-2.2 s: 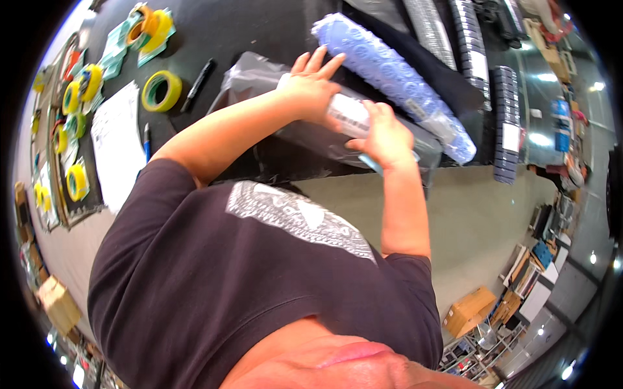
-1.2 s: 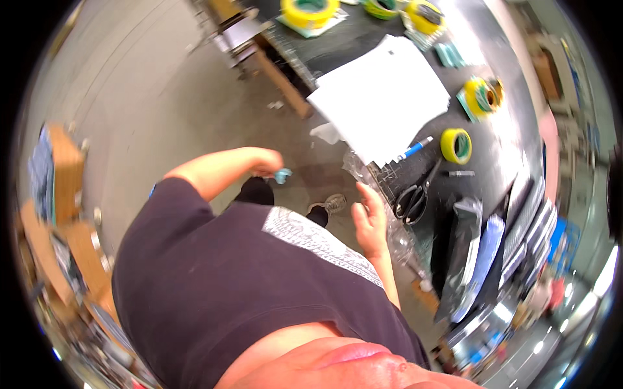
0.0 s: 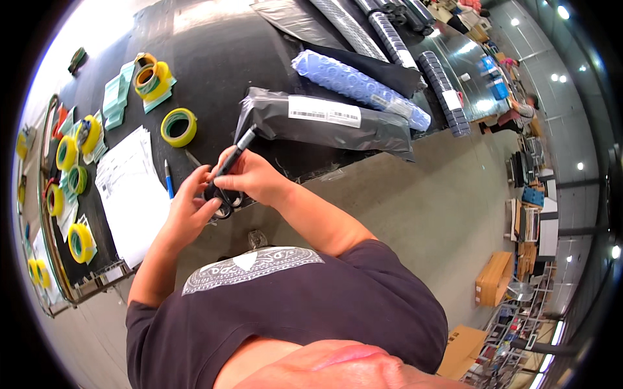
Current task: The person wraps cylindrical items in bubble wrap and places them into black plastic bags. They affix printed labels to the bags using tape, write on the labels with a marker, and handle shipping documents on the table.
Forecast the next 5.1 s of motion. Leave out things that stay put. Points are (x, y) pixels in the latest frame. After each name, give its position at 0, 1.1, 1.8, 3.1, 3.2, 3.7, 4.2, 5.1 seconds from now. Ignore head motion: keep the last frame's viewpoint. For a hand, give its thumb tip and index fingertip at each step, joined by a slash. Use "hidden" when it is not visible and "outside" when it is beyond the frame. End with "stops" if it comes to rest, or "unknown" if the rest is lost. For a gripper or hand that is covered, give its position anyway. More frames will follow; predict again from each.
black plastic bag package with white label: (326, 123) (326, 122) (298, 126) (289, 117) stops
black marker: (232, 159) (371, 135) (338, 130) (293, 142) (294, 142) (304, 144) stops
black marker cap: (211, 188) hidden (237, 150) (249, 112) (249, 113) (244, 116) stops
left hand: (215, 203)/(210, 173) (280, 129)/(266, 112) (259, 150)/(242, 132) (245, 134)/(246, 99) stops
right hand: (219, 177)/(221, 167) (363, 118)/(370, 109) (329, 121)/(333, 107) (269, 128)/(270, 122) (270, 127)/(272, 121) (280, 127)/(285, 121) stops

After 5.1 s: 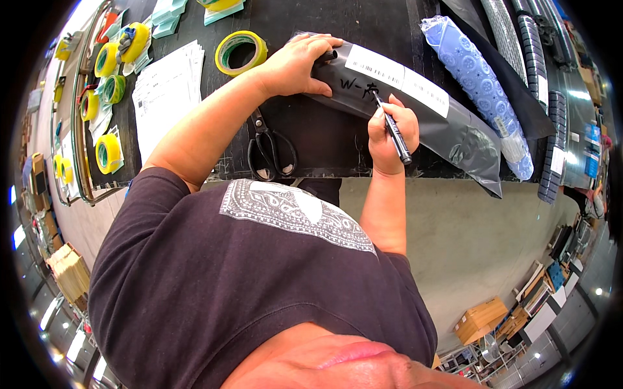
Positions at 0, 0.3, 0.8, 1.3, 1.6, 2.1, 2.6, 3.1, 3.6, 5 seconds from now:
black marker: (392, 128) (394, 130) (400, 137) (396, 137) (404, 133) (401, 140) (417, 136) (415, 138) (415, 140) (421, 148)
right hand: (381, 109)/(387, 109) (380, 111)/(386, 111) (385, 115)/(390, 115) (386, 117)/(392, 116) (394, 113)/(402, 112) (391, 120)/(396, 120) (409, 117)/(418, 116) (404, 117)/(411, 119) (405, 121)/(412, 122) (412, 128)/(416, 128)

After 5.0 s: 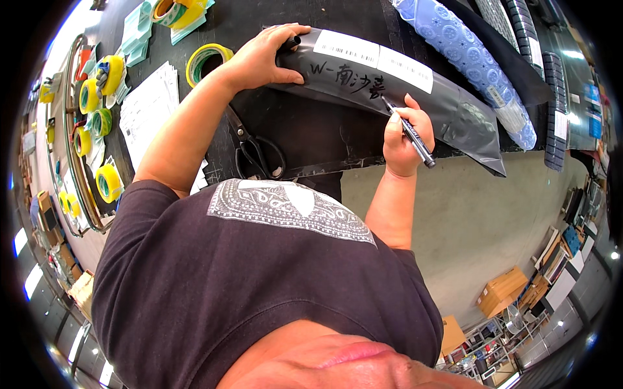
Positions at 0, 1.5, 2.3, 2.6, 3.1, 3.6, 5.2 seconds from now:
black marker: (409, 132) (421, 126) (424, 130) (429, 137) (433, 133) (439, 140) (444, 150)
left hand: (293, 76)/(309, 28) (291, 78)/(305, 31) (289, 75)/(285, 45) (290, 74)/(302, 32) (288, 74)/(284, 44) (291, 73)/(300, 34) (289, 72)/(304, 28)
right hand: (396, 113)/(400, 112) (407, 109)/(414, 107) (412, 112)/(419, 110) (413, 115)/(419, 114) (420, 115)/(426, 116) (428, 120)/(435, 120) (434, 130)/(437, 131)

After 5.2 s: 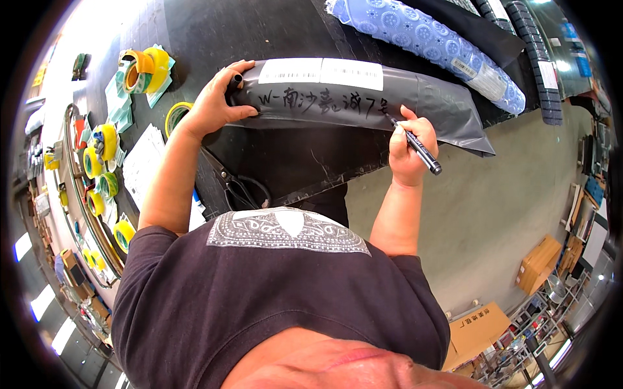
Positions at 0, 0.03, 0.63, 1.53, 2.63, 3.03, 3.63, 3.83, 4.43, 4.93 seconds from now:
black plastic bag package with white label: (341, 95) (341, 95) (320, 124) (331, 113) outside outside outside stops
black marker: (415, 144) (415, 145) (365, 160) (379, 124) outside outside (187, 114) (190, 154) (181, 172) (134, 189)
black marker cap: (236, 81) (236, 81) (269, 140) (346, 137) hidden hidden (180, 121) (185, 158) (174, 167) (128, 186)
printed shipping document sheet: (148, 173) (148, 173) (148, 173) (148, 173) (148, 173) (148, 173) (175, 184) (174, 184) (165, 201) (138, 217)
left hand: (251, 110)/(251, 66) (251, 110)/(251, 66) (270, 151)/(267, 133) (293, 159)/(285, 116) outside (158, 199)/(147, 199) (171, 221)/(154, 228) (166, 222)/(154, 225) (156, 225)/(159, 222) (138, 260)/(136, 256)
right hand: (398, 126)/(403, 126) (397, 127)/(402, 127) (331, 155)/(337, 142) (382, 112)/(374, 118) outside outside (200, 128)/(176, 107) (202, 167)/(181, 145) (182, 195)/(187, 171) (138, 204)/(138, 196)

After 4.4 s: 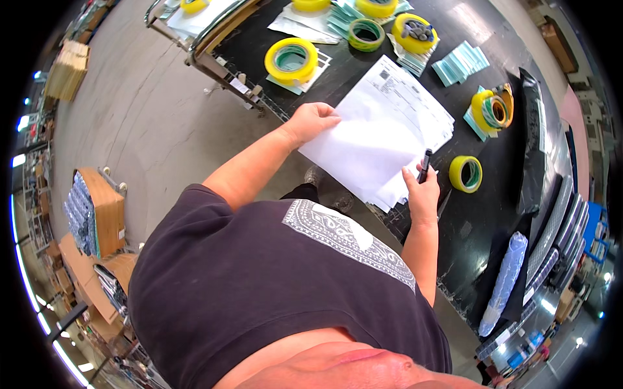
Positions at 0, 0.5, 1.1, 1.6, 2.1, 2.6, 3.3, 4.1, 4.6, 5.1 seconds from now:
black marker: (424, 166) (410, 113) outside outside (238, 16) (435, 220) (458, 222) (456, 221) (451, 220) (451, 220)
black marker cap: (427, 157) (413, 104) outside outside (238, 8) (442, 215) (461, 212) (461, 212) (455, 209) (455, 209)
printed shipping document sheet: (375, 133) (351, 97) outside (214, 8) stops
thick yellow tape roll: (194, 3) (194, 3) (203, 2) outside (210, 5) outside stops
left hand: (339, 120)/(338, 120) (280, 96)/(281, 90) (204, 19)/(204, 8) (183, 4)/outside (200, 18)/(206, 3) (302, 80)/(312, 58) (350, 148)/(364, 131) (348, 148)/(364, 132) (364, 153)/(377, 136) (356, 147)/(368, 131)
right hand: (403, 169)/(418, 164) (391, 114)/(395, 110) outside (242, 2)/(247, 4) (228, 27)/(238, 27) (424, 224)/(435, 223) (451, 237)/(467, 232) (447, 232)/(463, 231) (470, 253)/(487, 254) (491, 291)/(511, 289)

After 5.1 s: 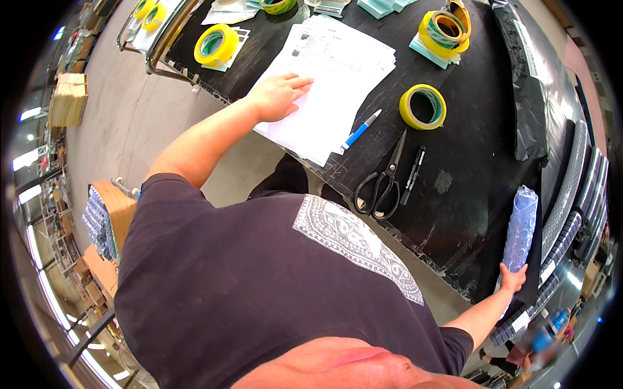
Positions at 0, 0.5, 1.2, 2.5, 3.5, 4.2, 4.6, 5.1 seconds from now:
thick yellow tape roll: (216, 45) (216, 45) (216, 45) (216, 45) (216, 45) (218, 44) (225, 46) (196, 38)
blue patterned wrapped roll: (518, 243) (514, 238) (486, 244) stops
blue ballpoint pen: (360, 130) (360, 130) (360, 130) (377, 102) (359, 114) (358, 109) stops
left hand: (292, 106)/(304, 87) (284, 105)/(298, 86) (296, 110)/(310, 90) (299, 114)/(311, 95) (307, 116)/(320, 96) (212, 71)/(213, 54) (217, 72)/(219, 59) (190, 63)/(192, 50)
right hand: (503, 266)/(528, 263) (499, 260)/(521, 252) (378, 146)/(372, 135) (365, 96)/(368, 95) (360, 121)/(363, 100) (284, 88)/(285, 70) (253, 64)/(259, 37) (253, 67)/(261, 40)

